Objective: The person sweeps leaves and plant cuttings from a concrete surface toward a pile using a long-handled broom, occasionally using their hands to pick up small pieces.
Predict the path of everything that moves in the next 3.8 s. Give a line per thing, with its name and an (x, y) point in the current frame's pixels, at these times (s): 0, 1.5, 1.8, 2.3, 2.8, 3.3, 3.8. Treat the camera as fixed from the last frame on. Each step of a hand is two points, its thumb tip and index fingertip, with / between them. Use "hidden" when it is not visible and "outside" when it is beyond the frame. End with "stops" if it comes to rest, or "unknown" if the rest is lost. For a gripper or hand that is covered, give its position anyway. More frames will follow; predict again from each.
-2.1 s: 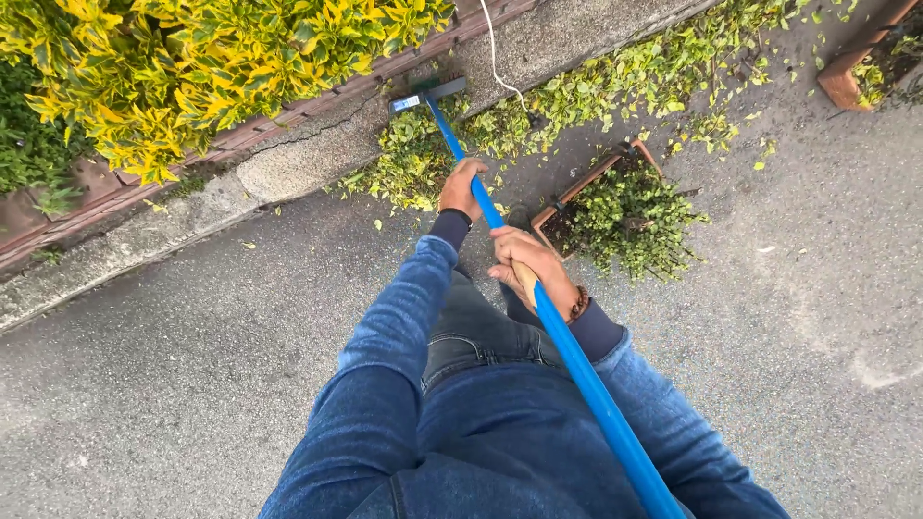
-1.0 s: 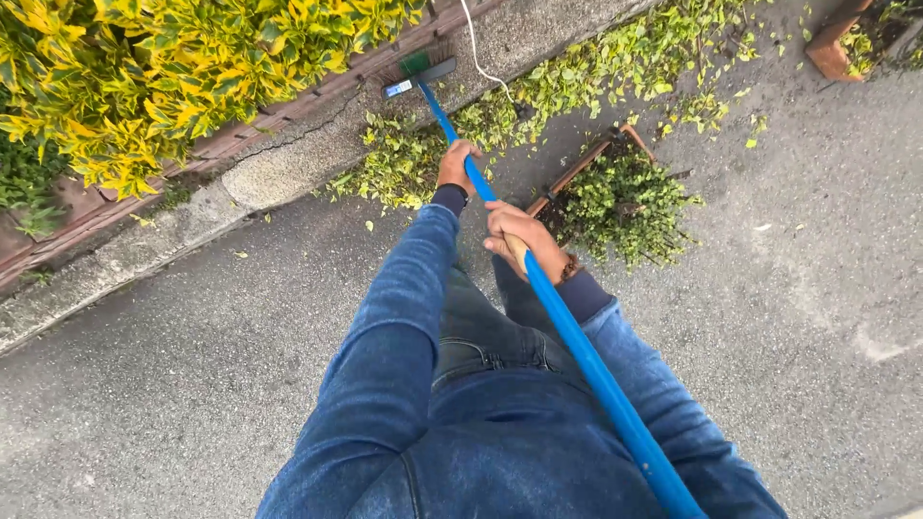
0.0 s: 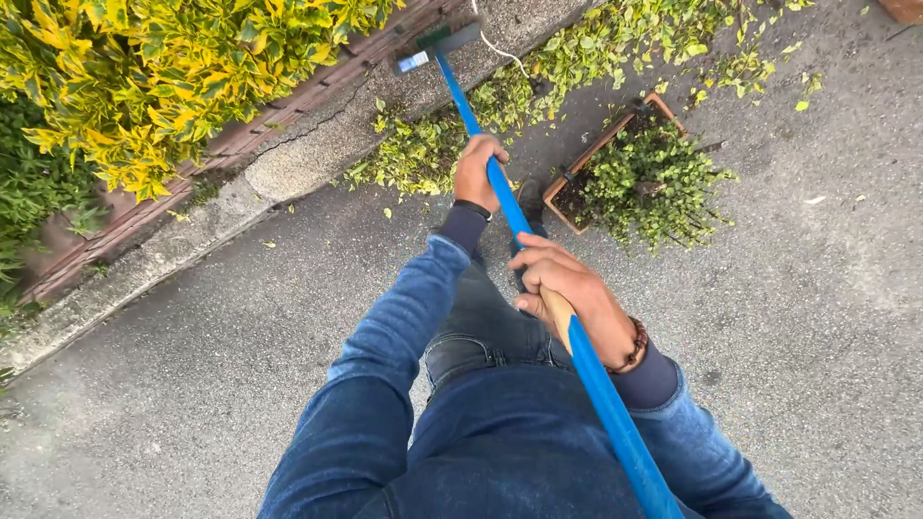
blue long-handled broom: (555, 306) (627, 202) (641, 219) (646, 249) (664, 277) (515, 247) (444, 268)
pile of green leaf cuttings: (555, 75) (610, 43) (628, 31) (624, 40) (625, 48) (578, 67) (475, 106)
left hand: (504, 159)/(504, 163) (540, 99)/(547, 96) (549, 116)/(558, 110) (554, 158)/(576, 133) (571, 176)/(585, 162) (450, 165)/(461, 152) (428, 190)/(430, 183)
right hand: (508, 298)/(530, 293) (600, 188)/(615, 196) (630, 200)/(642, 205) (640, 219)/(651, 226) (653, 257)/(668, 259) (540, 361)/(571, 354) (391, 379)/(424, 379)

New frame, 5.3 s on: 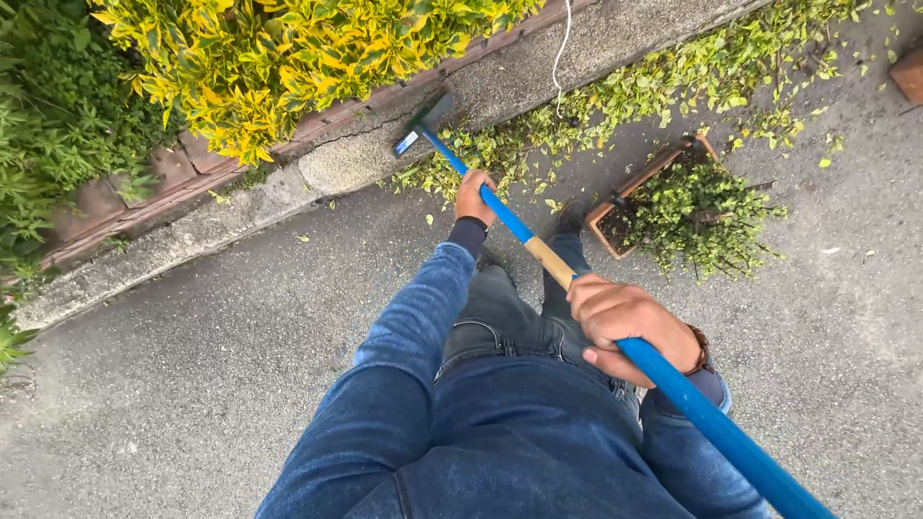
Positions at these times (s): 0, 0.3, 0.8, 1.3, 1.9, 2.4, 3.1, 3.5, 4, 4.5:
blue long-handled broom: (551, 262) (559, 247) (589, 275) (590, 277) (572, 269) (575, 249) (580, 290) (546, 279) (530, 301) (497, 348)
pile of green leaf cuttings: (620, 98) (620, 100) (630, 105) (641, 104) (650, 112) (646, 115) (648, 124) (645, 123) (639, 139) (632, 174)
left hand: (485, 195)/(488, 190) (516, 152)/(511, 157) (531, 187)/(538, 184) (520, 193)/(532, 183) (530, 195)/(535, 189) (536, 181)/(539, 168) (538, 223)/(540, 215) (519, 204)/(517, 196) (501, 233)/(504, 224) (471, 281)/(473, 278)
right hand: (577, 346)/(626, 356) (572, 334)/(612, 344) (615, 371)/(648, 385) (634, 373)/(675, 388) (608, 355)/(643, 367) (607, 344)/(637, 340) (628, 421)/(650, 398) (568, 393)/(600, 374) (552, 439)/(584, 414) (513, 497)/(547, 475)

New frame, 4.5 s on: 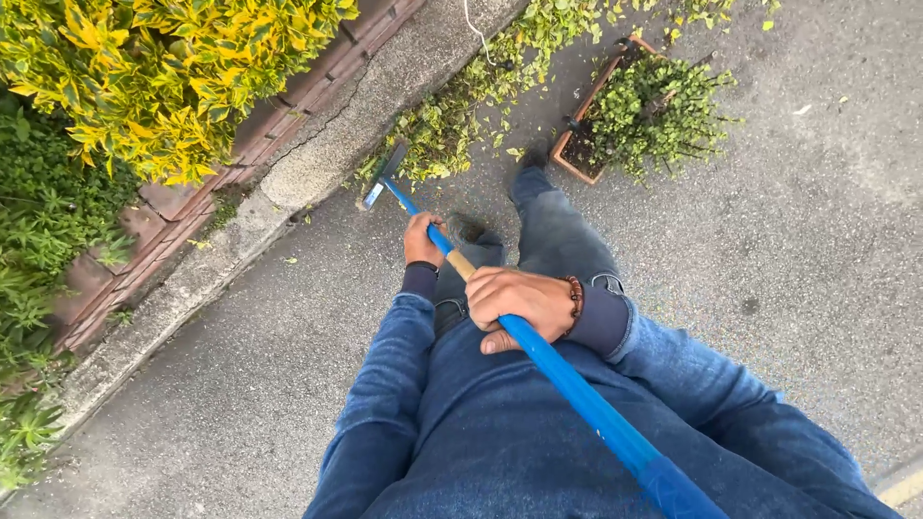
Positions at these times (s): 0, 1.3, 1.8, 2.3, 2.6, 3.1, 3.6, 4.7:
blue long-handled broom: (461, 265) (393, 264) (403, 232) (373, 252) (417, 219) (389, 229) (367, 244) (391, 211)
pile of green leaf cuttings: (526, 50) (497, 59) (453, 63) (450, 67) (422, 71) (423, 81) (432, 74) (415, 67)
left hand: (437, 229)/(437, 225) (395, 250)/(394, 257) (424, 227)/(420, 226) (393, 258)/(390, 246) (440, 220)/(441, 211) (415, 226)/(416, 216) (388, 247)/(384, 234) (421, 213)/(423, 209)
right hand: (472, 355)/(505, 331) (456, 307)/(485, 284) (435, 270)/(472, 258) (415, 286)/(443, 276) (475, 280)/(522, 267) (419, 263)/(454, 270) (397, 260)/(424, 272) (415, 242)/(456, 235)

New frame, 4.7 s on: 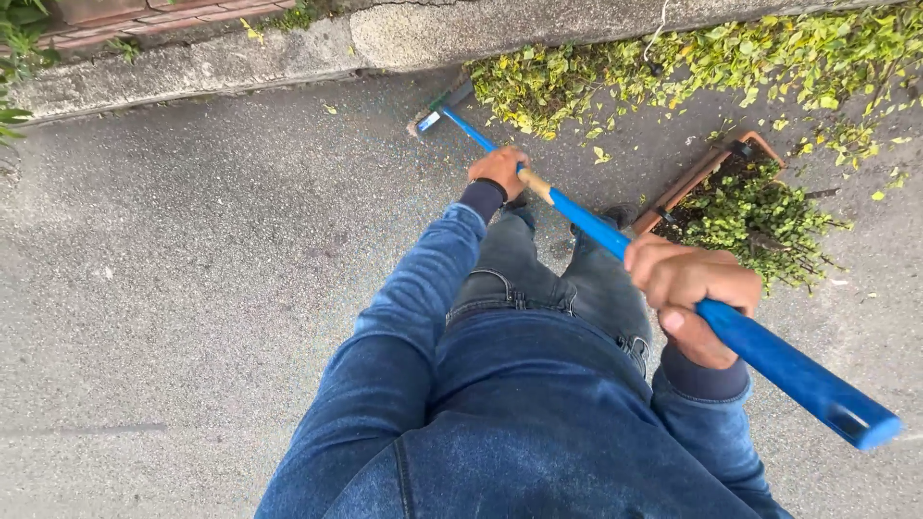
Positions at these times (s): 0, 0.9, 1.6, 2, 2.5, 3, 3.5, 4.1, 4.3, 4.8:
blue long-handled broom: (535, 183) (509, 187) (823, 124) outside (728, 175) outside (799, 153) (743, 158) (852, 149) (767, 161)
pile of green leaf cuttings: (678, 69) (710, 60) outside outside outside outside outside outside outside outside
left hand: (523, 178)/(527, 175) (482, 187)/(484, 176) (724, 133)/(731, 133) (889, 142)/(892, 144) (625, 172)/(634, 166) (808, 143)/(824, 142) (683, 155)/(697, 143) (631, 155)/(638, 146) (727, 139)/(744, 133) (641, 154)/(649, 145)
right hand: (662, 318)/(680, 321) (666, 285)/(697, 304) outside outside outside outside outside outside outside outside

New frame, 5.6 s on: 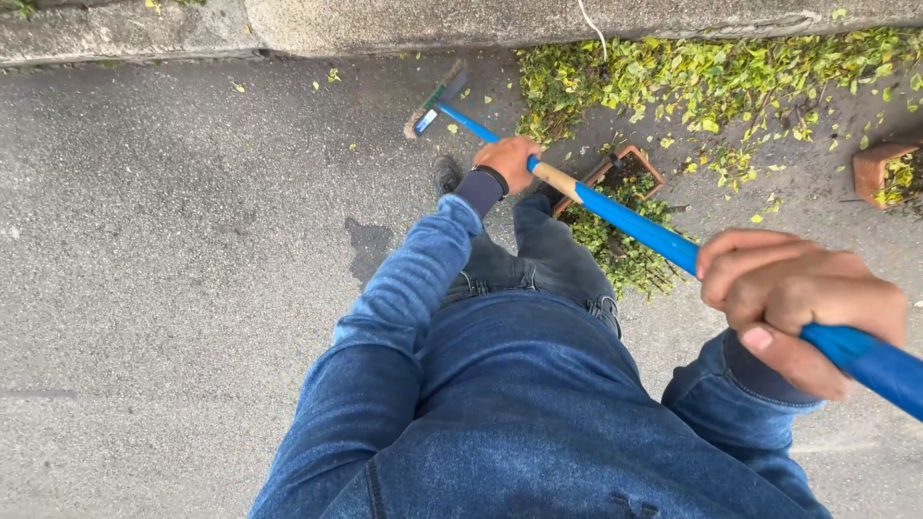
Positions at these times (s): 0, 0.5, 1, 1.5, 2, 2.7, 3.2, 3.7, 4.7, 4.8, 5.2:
blue long-handled broom: (557, 180) (360, 153) (339, 147) (355, 148) (416, 153) (583, 160) (533, 157) (593, 171) (663, 192) (712, 203) (663, 214)
pile of green leaf cuttings: (685, 75) (657, 75) (640, 75) (636, 77) (641, 72) (684, 77) (675, 84) (695, 78) stops
left hand: (520, 172)/(531, 170) (374, 153)/(377, 147) (359, 151)/(356, 141) (379, 157)/(384, 154) (445, 153)/(450, 153) (571, 156)/(575, 153) (498, 161)/(503, 154) (553, 169)/(554, 158) (622, 186)/(628, 181) (665, 191)/(671, 189) (610, 203)/(615, 200)
right hand: (746, 336)/(791, 340) (381, 197)/(409, 219) (385, 171)/(409, 196) (387, 202)/(412, 223) (403, 271)/(443, 295) (608, 207)/(625, 237) (602, 162)/(607, 187) (682, 203)/(682, 226) (746, 234)/(738, 260) (808, 256)/(795, 284) (763, 272)/(758, 296)

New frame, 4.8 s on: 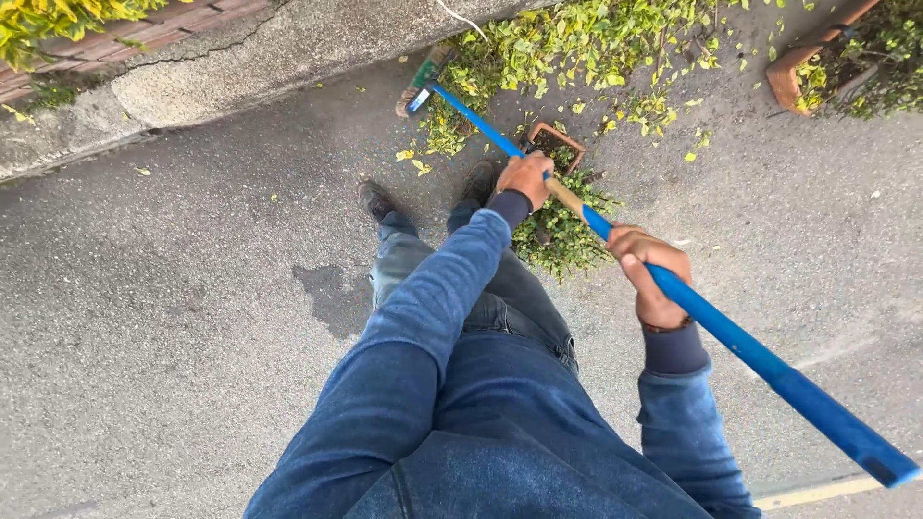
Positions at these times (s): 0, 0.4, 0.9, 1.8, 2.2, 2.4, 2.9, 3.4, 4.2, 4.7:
blue long-handled broom: (565, 198) (520, 222) (557, 209) (471, 201) (572, 192) (521, 204) (584, 194) (452, 306) (402, 414) (492, 406)
pile of green leaf cuttings: (577, 50) (570, 51) (584, 46) (575, 49) (584, 48) (571, 51) (570, 47) (568, 69) stops
left hand: (542, 184)/(546, 181) (491, 211)/(493, 208) (531, 198)/(534, 194) (450, 195)/(451, 191) (544, 179)/(548, 174) (492, 197)/(495, 187) (560, 175)/(565, 171) (439, 277)/(445, 271) (404, 363)/(402, 358) (470, 355)/(470, 349)
right hand: (626, 252)/(628, 280) (588, 280)/(597, 301) (622, 282)/(643, 301) (526, 237)/(544, 261) (644, 246)/(648, 273) (603, 251)/(608, 272) (656, 254)/(661, 279) (498, 384)/(508, 397) (447, 515)/(452, 511) (581, 507)/(580, 505)

